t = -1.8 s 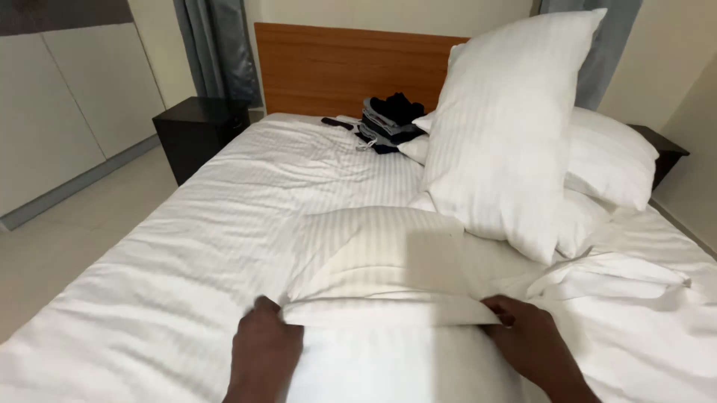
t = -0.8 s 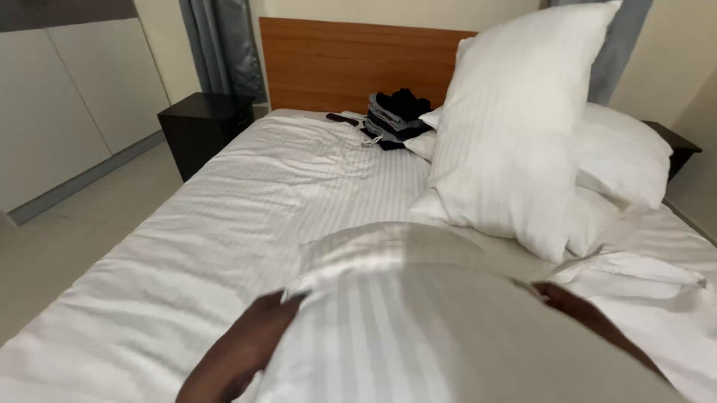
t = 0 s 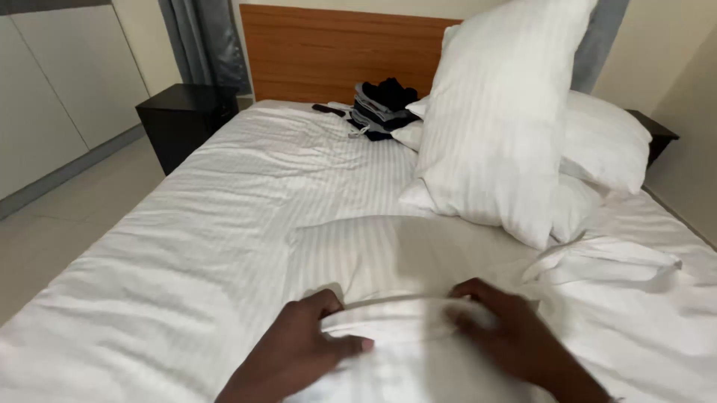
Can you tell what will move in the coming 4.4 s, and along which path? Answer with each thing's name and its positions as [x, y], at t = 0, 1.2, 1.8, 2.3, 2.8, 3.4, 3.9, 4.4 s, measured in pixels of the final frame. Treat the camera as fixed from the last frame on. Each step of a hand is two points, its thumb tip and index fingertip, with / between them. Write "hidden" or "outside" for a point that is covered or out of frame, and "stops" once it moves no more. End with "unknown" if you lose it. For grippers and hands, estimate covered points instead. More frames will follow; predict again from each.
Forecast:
white striped pillow: [412, 364] [408, 365] [403, 382] [413, 394] [416, 379] [409, 372] [404, 395] outside
off-white striped pillowcase: [392, 266] [408, 269] [388, 269] [407, 275] [404, 270] [397, 267] [398, 283] [401, 278]
left hand: [372, 341]/[345, 332] [329, 300]/[311, 259] [294, 346]/[272, 316] [304, 346]/[295, 340] [292, 331]/[317, 311] [307, 311]/[323, 311] [322, 330]/[336, 318] [376, 335]/[354, 299]
right hand: [462, 325]/[453, 304] [491, 296]/[500, 271] [491, 326]/[481, 302] [507, 339]/[512, 311] [529, 316]/[514, 300] [512, 310]/[498, 298] [478, 341]/[464, 313] [480, 317]/[475, 309]

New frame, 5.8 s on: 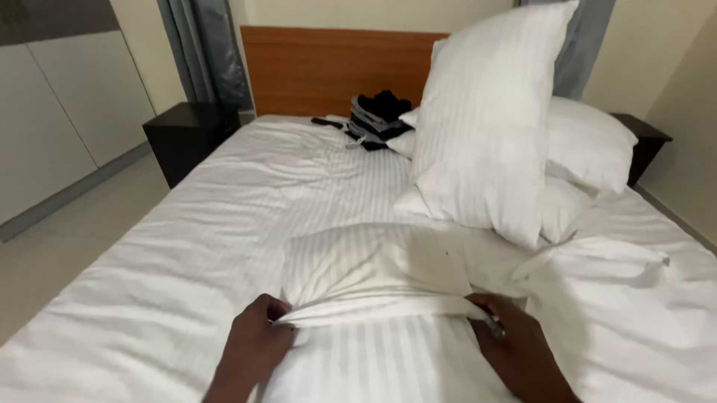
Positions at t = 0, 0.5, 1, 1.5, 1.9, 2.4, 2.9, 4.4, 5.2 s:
white striped pillow: [387, 358] [387, 353] [396, 369] [389, 361] [381, 364] [389, 355] [386, 359] [400, 352] [414, 356]
left hand: [289, 328]/[286, 317] [315, 324]/[304, 315] [360, 335]/[342, 336] [316, 315]/[304, 297] [275, 337]/[278, 318] [267, 357]/[273, 324] [275, 335]/[281, 292] [345, 326]/[341, 303] [356, 338]/[350, 308]
right hand: [470, 319]/[469, 297] [466, 326]/[462, 295] [450, 307]/[445, 306] [449, 323]/[463, 295] [479, 340]/[470, 328] [479, 331]/[475, 330] [485, 329]/[487, 303] [464, 316]/[454, 294] [466, 311]/[464, 290]

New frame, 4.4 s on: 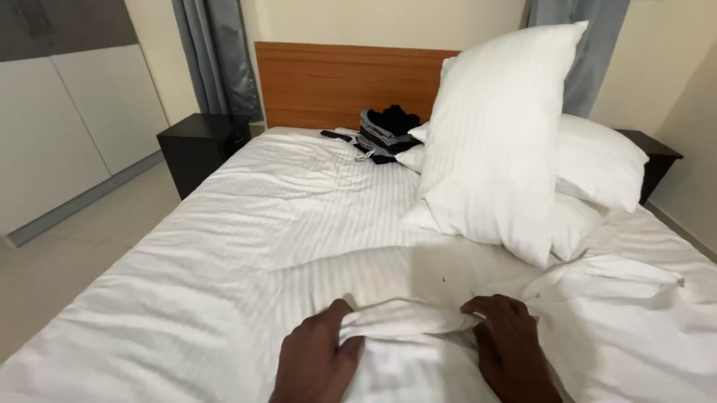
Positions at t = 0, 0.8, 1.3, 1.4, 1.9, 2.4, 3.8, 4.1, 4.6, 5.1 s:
white striped pillow: [412, 369] [427, 374] [418, 367] [421, 367] [403, 384] [396, 380] [414, 380] [413, 382] [402, 380] [402, 399]
off-white striped pillowcase: [381, 287] [391, 291] [393, 279] [401, 275] [394, 299] [394, 295] [391, 297] [392, 297] [393, 294] [394, 308]
left hand: [358, 341]/[354, 318] [369, 354]/[362, 323] [364, 331]/[367, 298] [366, 327]/[367, 294] [341, 335]/[316, 295] [301, 323]/[308, 323] [363, 354]/[343, 337] [366, 351]/[346, 339] [307, 329]/[306, 290] [286, 368]/[301, 328]
right hand: [478, 335]/[467, 311] [480, 329]/[477, 308] [473, 331]/[458, 296] [474, 328]/[461, 299] [459, 351]/[460, 322] [498, 348]/[485, 332] [473, 338]/[462, 318] [475, 338]/[462, 319] [493, 339]/[476, 306] [515, 381]/[494, 342]

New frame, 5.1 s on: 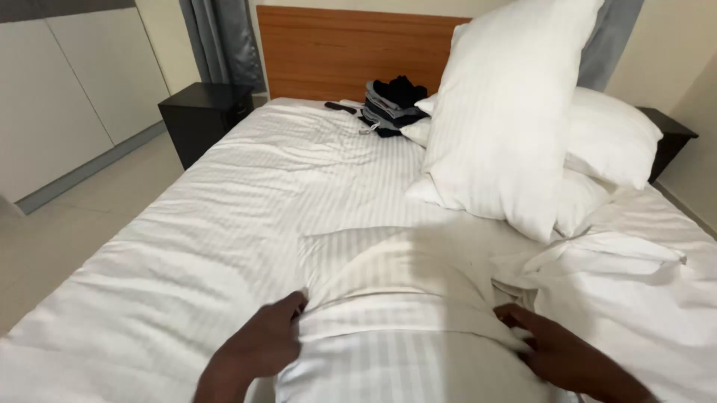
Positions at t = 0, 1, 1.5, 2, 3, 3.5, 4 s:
white striped pillow: [403, 365] [404, 365] [417, 359] [408, 357] [398, 356] [411, 357] [415, 365]
off-white striped pillowcase: [398, 280] [397, 277] [402, 270] [396, 261] [393, 262] [396, 263] [401, 270]
left hand: [292, 333]/[306, 297] [314, 314]/[322, 275] [356, 314]/[344, 297] [329, 296]/[325, 272] [340, 290]/[333, 261] [353, 299]/[353, 288] [342, 287]/[328, 268]
right hand: [514, 352]/[495, 315] [493, 321]/[491, 301] [497, 307]/[492, 300] [482, 299]/[475, 280] [448, 313]/[449, 283] [470, 308]/[464, 285] [492, 303]/[491, 282]

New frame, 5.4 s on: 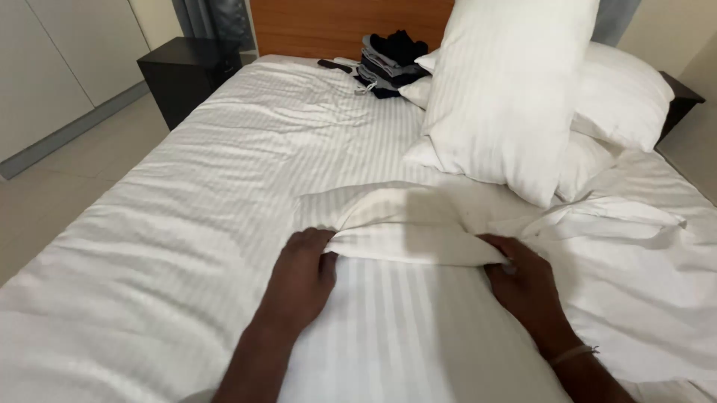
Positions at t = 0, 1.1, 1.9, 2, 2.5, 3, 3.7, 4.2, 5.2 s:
white striped pillow: [409, 327] [416, 309] [405, 317] [406, 326] [399, 332] [399, 317] [396, 308] [397, 294] [420, 286]
left hand: [329, 259]/[336, 235] [361, 274]/[358, 259] [340, 250]/[336, 223] [354, 266]/[335, 230] [304, 264]/[293, 256] [300, 289]/[287, 277] [278, 272]/[286, 263] [297, 255]/[293, 227] [353, 258]/[355, 243]
right hand: [490, 265]/[482, 235] [473, 254]/[466, 238] [478, 256]/[474, 234] [473, 261]/[471, 243] [485, 269]/[486, 243] [504, 288]/[500, 265] [492, 286]/[486, 275] [497, 267]/[499, 244] [501, 250]/[486, 222]

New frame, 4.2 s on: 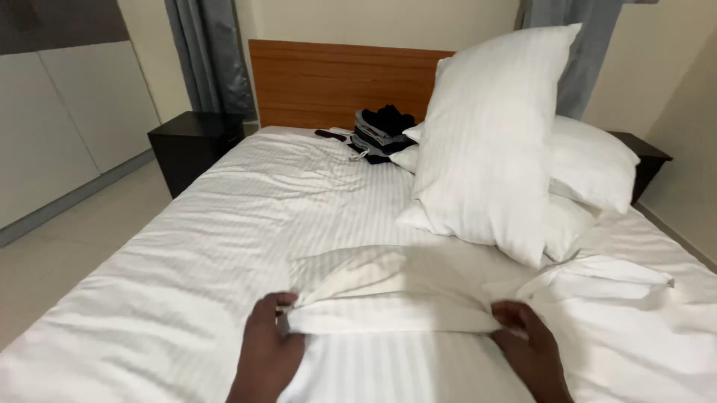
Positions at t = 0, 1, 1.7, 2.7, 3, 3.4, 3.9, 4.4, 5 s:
white striped pillow: [398, 367] [419, 360] [401, 362] [390, 360] [394, 373] [397, 376] [384, 370] [410, 371] [420, 349]
off-white striped pillowcase: [390, 289] [390, 287] [392, 294] [381, 296] [384, 307] [390, 301] [374, 303] [394, 307] [402, 279]
left hand: [295, 328]/[291, 298] [351, 332]/[353, 316] [325, 337]/[324, 298] [304, 343]/[289, 322] [289, 344]/[294, 331] [290, 376]/[299, 343] [274, 327]/[285, 318] [282, 356]/[302, 331] [351, 302]/[341, 282]
right hand: [498, 333]/[498, 308] [497, 319]/[480, 290] [477, 341]/[484, 310] [478, 345]/[476, 320] [495, 343]/[481, 329] [485, 358]/[478, 352] [485, 399]/[482, 388] [521, 338]/[496, 315] [489, 318]/[487, 295]

